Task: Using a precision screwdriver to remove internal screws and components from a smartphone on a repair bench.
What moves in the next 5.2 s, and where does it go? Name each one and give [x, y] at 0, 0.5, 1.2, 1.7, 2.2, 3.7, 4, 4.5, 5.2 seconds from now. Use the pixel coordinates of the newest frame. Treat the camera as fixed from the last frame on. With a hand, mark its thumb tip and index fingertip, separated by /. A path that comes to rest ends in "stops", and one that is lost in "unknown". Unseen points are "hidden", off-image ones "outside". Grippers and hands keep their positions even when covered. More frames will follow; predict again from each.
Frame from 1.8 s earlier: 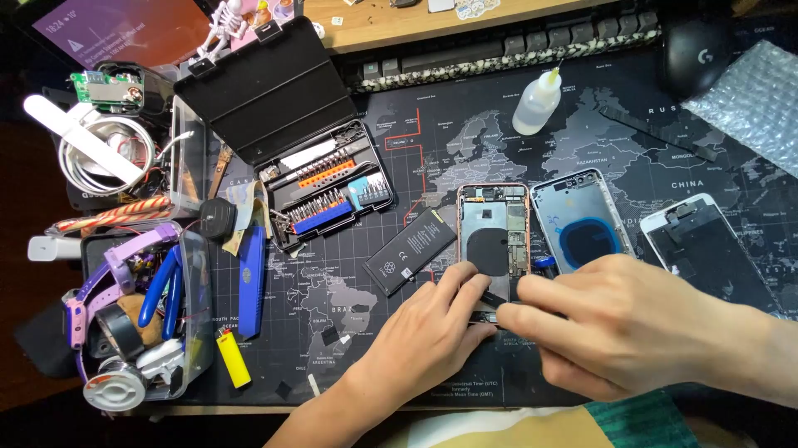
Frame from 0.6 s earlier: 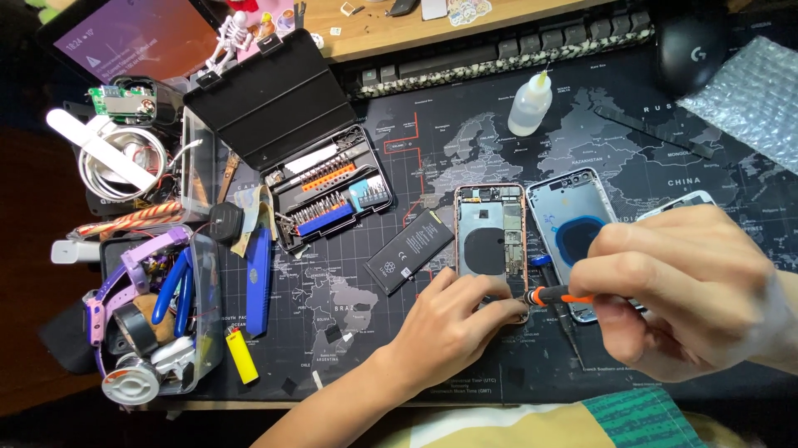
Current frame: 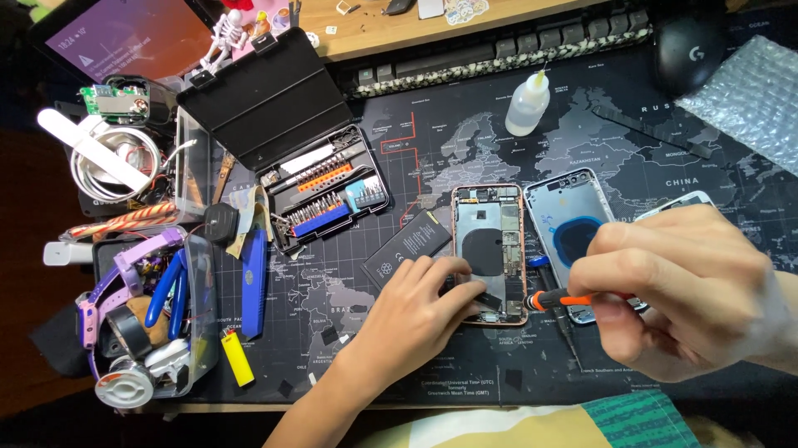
black and orange precision screwdriver: [564, 299] [544, 299] [525, 266] [526, 246] [527, 258] [512, 319] [507, 315] [519, 321] [526, 314]
left hand: [478, 302]/[475, 287] [483, 297]/[474, 293] [496, 319]/[479, 288] [495, 329]/[479, 287] [487, 330]/[478, 285] [481, 319]/[463, 300] [479, 320]/[465, 289] stops
right hand: [608, 287]/[581, 280] [559, 282]/[549, 285] [531, 254]/[522, 253] [526, 218]/[526, 227] [530, 237]/[524, 237] [523, 345]/[497, 326] [532, 354]/[495, 327] [531, 359]/[499, 334] [502, 357]/[504, 322]

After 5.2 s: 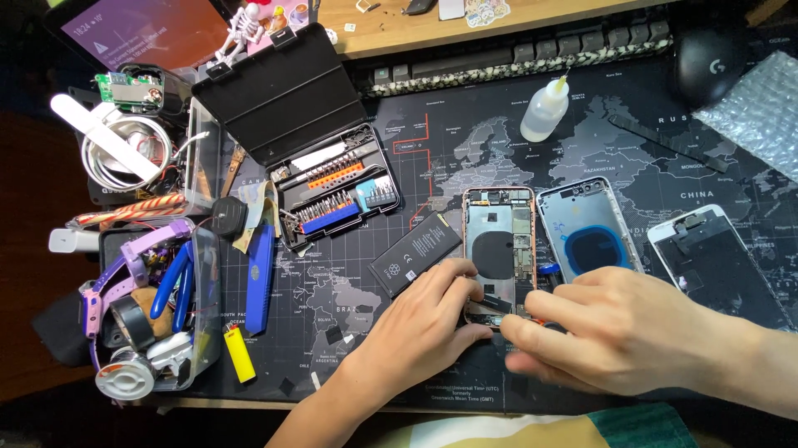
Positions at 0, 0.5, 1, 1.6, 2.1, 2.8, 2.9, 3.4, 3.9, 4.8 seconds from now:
black and orange precision screwdriver: [536, 321] [528, 323] [563, 266] [561, 266] [641, 189] [688, 140] [685, 138] [656, 142] [626, 159] [605, 181]
left hand: [484, 331]/[469, 298] [489, 337]/[478, 297] [497, 348]/[494, 335] [492, 330]/[492, 332] [595, 319]/[585, 319] [602, 306]/[584, 300] [592, 302]/[583, 299] [495, 328]/[493, 312] [503, 325]/[494, 323] [513, 309]/[502, 307]
right hand: [511, 363]/[514, 328] [549, 319]/[524, 313] [582, 235]/[564, 235] [581, 232]/[567, 235] [685, 143]/[659, 145] [731, 94]/[702, 99] [730, 93]/[696, 99] [698, 94]/[686, 93] [663, 114]/[648, 110] [628, 149]/[612, 140]

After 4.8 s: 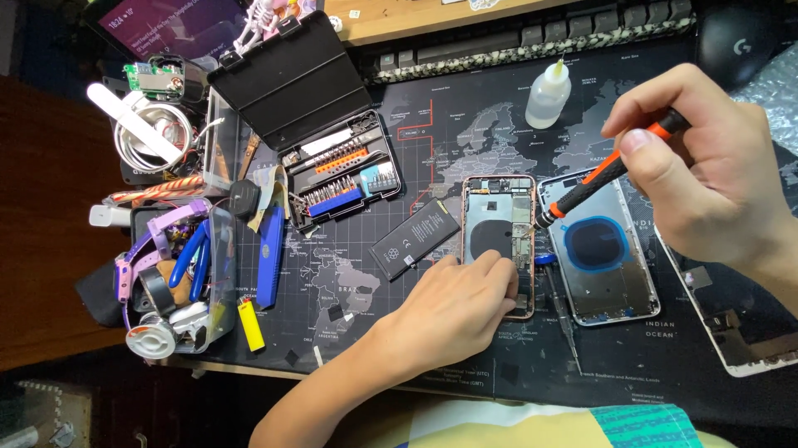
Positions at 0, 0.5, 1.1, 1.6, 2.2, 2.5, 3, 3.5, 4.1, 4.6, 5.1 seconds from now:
black and orange precision screwdriver: [606, 171] [554, 249] [509, 300] [516, 298] [516, 298] [517, 291] [520, 285] [533, 280] [538, 274] [542, 269] [572, 235]
left hand: [512, 299]/[502, 296] [473, 313]/[468, 307] [486, 319]/[468, 303] [489, 314]/[474, 302] [493, 310]/[480, 302] [495, 310]/[481, 306] [497, 310]/[485, 305] [499, 308]/[484, 304] [504, 312]/[492, 307] [506, 317]/[496, 307] [514, 305]/[513, 305]
right hand: [631, 138]/[615, 128] [580, 235]/[561, 217] [532, 292]/[514, 289] [535, 289]/[522, 284] [536, 307]/[524, 292] [539, 297]/[527, 284] [543, 270]/[531, 273] [554, 258]/[538, 261] [554, 253]/[537, 251] [547, 254]/[532, 250] [586, 206]/[570, 209]

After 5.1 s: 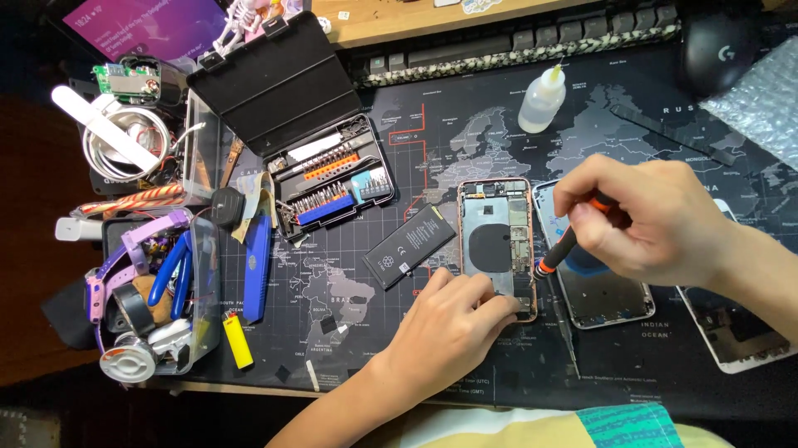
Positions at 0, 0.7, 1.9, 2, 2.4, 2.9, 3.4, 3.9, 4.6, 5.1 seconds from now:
black and orange precision screwdriver: [570, 236] [576, 229] [634, 138] [630, 142] [602, 173] [553, 264] [541, 258] [552, 250] [548, 245] [545, 251]
left hand: [513, 308]/[512, 308] [503, 299]/[522, 308] [559, 272]/[577, 272] [567, 267]/[579, 267] [487, 305]/[494, 286] [488, 291]/[479, 290] [496, 297]/[482, 283] [496, 319]/[482, 285] stops
right hand: [582, 207]/[567, 211] [594, 197]/[578, 199] [661, 97]/[643, 101] [655, 99]/[640, 101] [626, 132]/[609, 133] [566, 244]/[548, 245] [550, 238]/[539, 243] [555, 223]/[545, 224] [547, 210]/[533, 219] [549, 225]/[535, 229]

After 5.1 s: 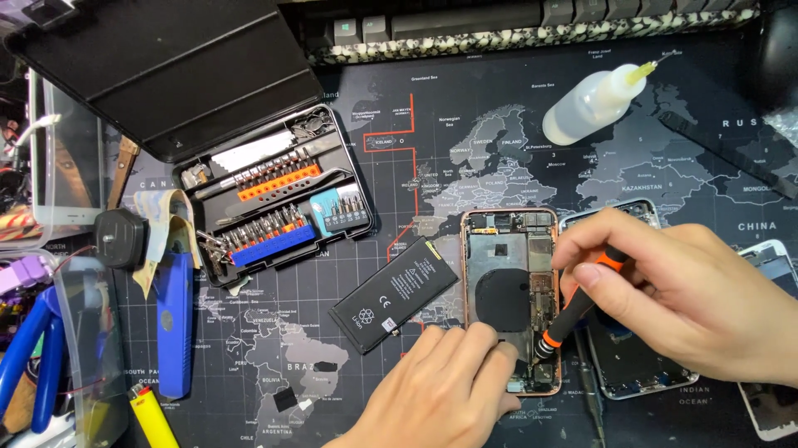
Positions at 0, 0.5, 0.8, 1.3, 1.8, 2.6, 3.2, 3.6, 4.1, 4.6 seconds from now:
black and orange precision screwdriver: [579, 302] [582, 322] [587, 331] [633, 336] [661, 318] [666, 297] [666, 290] [664, 292] [662, 297] [668, 315]
left hand: [513, 388]/[498, 356] [515, 382]/[502, 360] [516, 380]/[516, 371] [538, 397]/[531, 381] [539, 385]/[523, 381] [538, 388]/[522, 383] [521, 375]/[513, 378] [508, 370]/[508, 369] [548, 384]/[525, 380] [521, 404]/[521, 359]
right hand: [586, 270]/[563, 270] [590, 292]/[566, 288] [596, 309]/[572, 302] [640, 299]/[616, 300] [677, 271]/[645, 269] [697, 239]/[666, 236] [693, 235]/[663, 232] [696, 237]/[663, 231] [681, 245]/[652, 242] [694, 273]/[659, 264]

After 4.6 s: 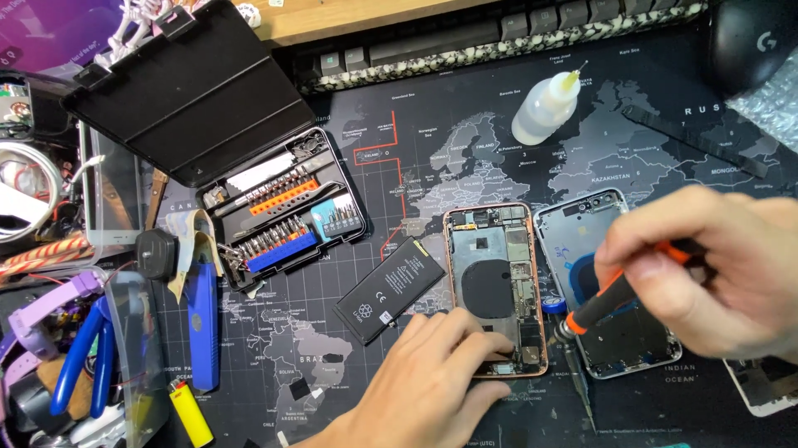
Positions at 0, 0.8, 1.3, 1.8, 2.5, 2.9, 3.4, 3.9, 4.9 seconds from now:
black and orange precision screwdriver: [617, 291] [523, 346] [535, 356] [529, 349] [552, 310] [582, 288] [574, 316] [561, 323] [557, 328]
left hand: [507, 385]/[505, 344] [491, 341]/[497, 323] [520, 380]/[491, 353] [524, 375]/[492, 333] [530, 358]/[482, 380] [501, 377]/[476, 340] [497, 377]/[475, 346] [501, 388]/[474, 350] [499, 387]/[477, 348]
right hand: [637, 252]/[607, 246] [568, 380]/[533, 336] [575, 362]/[543, 346] [574, 374]/[533, 343] [557, 291]/[539, 274] [601, 267]/[588, 248] [608, 285]/[584, 287] [579, 326]/[561, 306] [575, 336]/[558, 305]

